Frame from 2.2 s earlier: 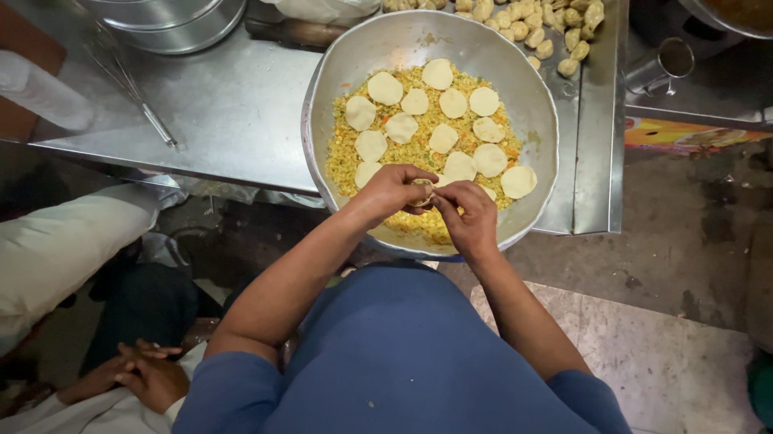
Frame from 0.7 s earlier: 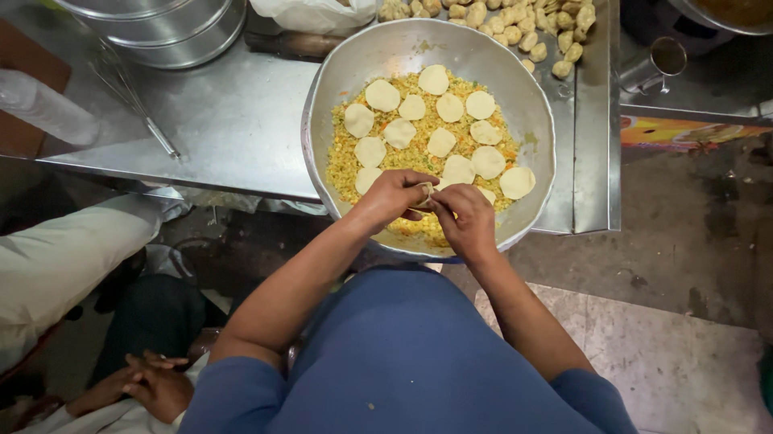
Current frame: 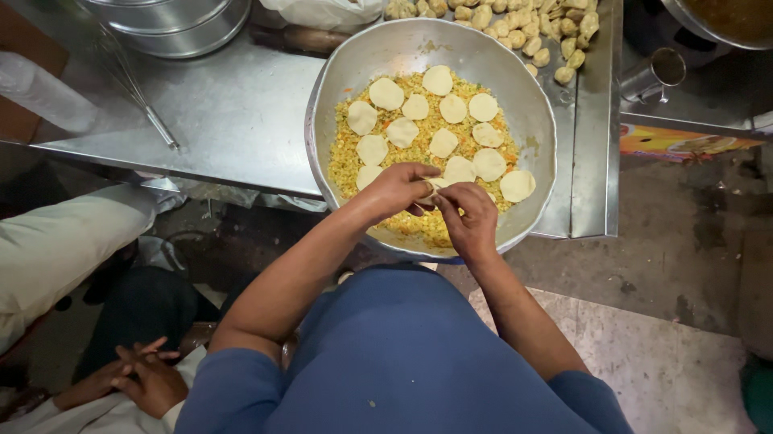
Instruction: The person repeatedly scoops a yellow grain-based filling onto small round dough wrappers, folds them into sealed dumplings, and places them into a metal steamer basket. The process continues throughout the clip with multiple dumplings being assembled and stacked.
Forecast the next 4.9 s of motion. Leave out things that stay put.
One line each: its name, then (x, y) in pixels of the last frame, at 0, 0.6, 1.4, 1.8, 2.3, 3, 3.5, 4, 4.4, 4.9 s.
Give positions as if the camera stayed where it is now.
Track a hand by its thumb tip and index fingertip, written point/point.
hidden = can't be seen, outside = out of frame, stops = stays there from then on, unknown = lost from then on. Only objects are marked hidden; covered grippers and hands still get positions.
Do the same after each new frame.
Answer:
left hand: (428, 185)/(438, 174) (433, 190)/(443, 189) (436, 180)/(447, 178) (437, 182)/(448, 182) (438, 184)/(449, 183) (438, 182)/(449, 185) (431, 177)/(448, 180) (439, 182)/(445, 186) (430, 179)/(446, 180) (436, 189)/(444, 192)

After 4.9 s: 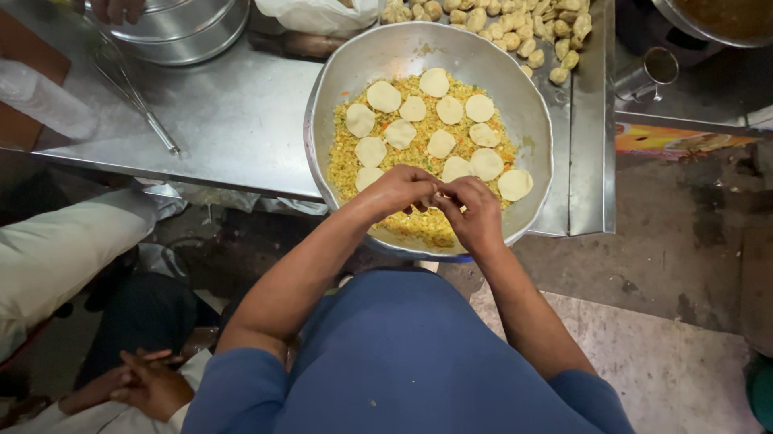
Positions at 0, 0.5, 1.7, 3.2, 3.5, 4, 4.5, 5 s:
small pleated dumpling: (436, 194) (433, 188) (424, 197) outside hidden hidden hidden hidden
round dough wrapper: (441, 143) (441, 143) (441, 143) (441, 143) (441, 143) (441, 143) (441, 143) (422, 134)
left hand: (432, 188)/(440, 192) (431, 179)/(441, 177) (435, 161)/(435, 193) (390, 223)/(394, 203) (385, 220)/(386, 210) (383, 207)/(383, 206) (356, 172)/(358, 162) (377, 177)/(373, 167)
right hand: (437, 197)/(442, 190) (444, 193)/(448, 189) (430, 199)/(432, 192) outside (279, 31)/(277, 28) (405, 126)/(400, 117) (420, 121)/(417, 114) (425, 128)/(431, 119)

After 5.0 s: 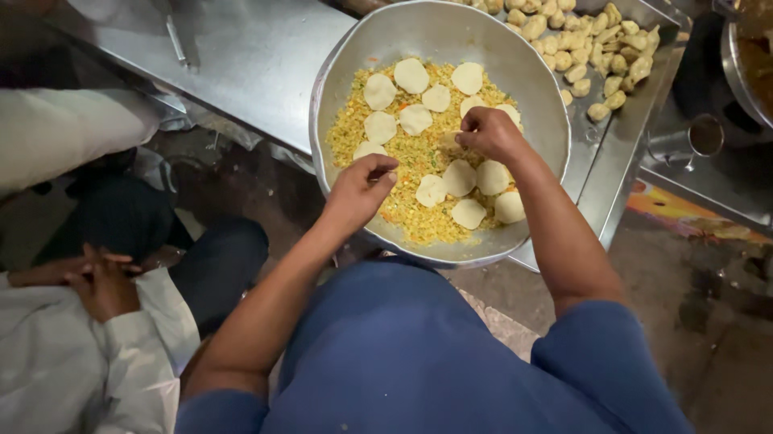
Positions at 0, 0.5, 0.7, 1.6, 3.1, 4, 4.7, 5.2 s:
round dough wrapper: (452, 141) (401, 166) (404, 177) (382, 170) (375, 159) stops
left hand: (393, 176)/(393, 164) (395, 181)/(404, 166) (405, 190)/(413, 177) (385, 162)/(390, 166) (363, 158)/(376, 139) (364, 161)/(375, 137) stops
right hand: (458, 139)/(467, 131) (418, 191)/(419, 184) (424, 205)/(412, 172) (407, 233)/(405, 187) (362, 220)/(364, 218) (395, 213)/(385, 201) (399, 219)/(393, 201) (369, 223)/(367, 217)

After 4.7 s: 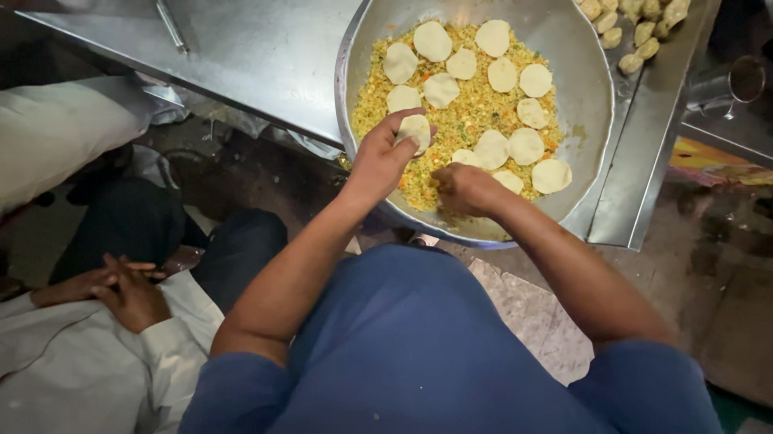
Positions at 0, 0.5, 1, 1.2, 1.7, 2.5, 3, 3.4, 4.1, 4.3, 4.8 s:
round dough wrapper: (414, 133) (417, 133) (418, 136) (419, 136) (423, 135) (429, 149) (438, 158) (436, 166) (435, 147) stops
left hand: (414, 139)/(424, 112) (416, 139)/(425, 114) (417, 142)/(428, 114) (418, 142)/(426, 114) (426, 141)/(434, 115) (414, 108)/(446, 129) (430, 123)/(445, 131) (440, 132)/(454, 143) (439, 134)/(444, 129) (439, 145)/(443, 124) (442, 145)/(450, 130)
right hand: (441, 196)/(432, 177) (413, 202)/(409, 197) (428, 208)/(423, 208) (434, 209)/(416, 187) (432, 207)/(421, 193) (450, 171)/(450, 157) (450, 165)/(453, 149) (449, 166)/(447, 150) (463, 199)/(458, 189) (458, 207)/(454, 201) (453, 198)/(452, 195)

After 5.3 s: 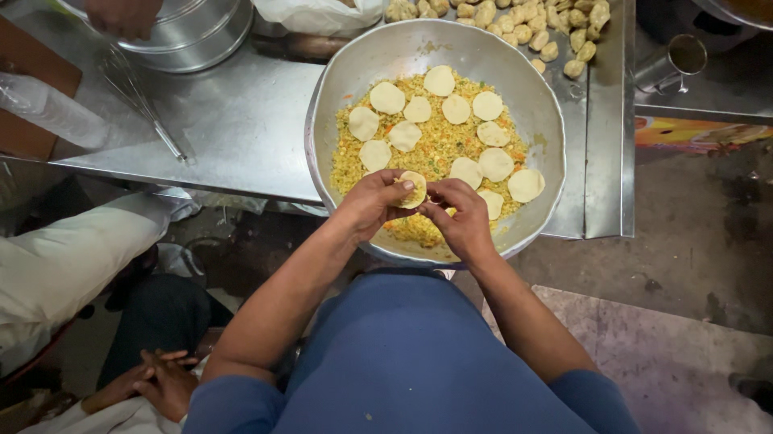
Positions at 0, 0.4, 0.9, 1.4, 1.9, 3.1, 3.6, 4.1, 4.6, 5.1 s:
round dough wrapper: (409, 189) (413, 195) (414, 198) (412, 199) (416, 198) (420, 199) (419, 201) (422, 198) (419, 200) (423, 195)
left hand: (409, 183)/(418, 179) (414, 189)/(420, 189) (419, 194)/(422, 186) (401, 184)/(419, 184) (415, 189)/(424, 185) (421, 189)/(430, 183) (421, 197)/(424, 182) (425, 192)/(435, 185) (421, 198)/(425, 190) (423, 188)/(432, 184)
right hand: (420, 207)/(424, 187) (430, 201)/(431, 196) stops

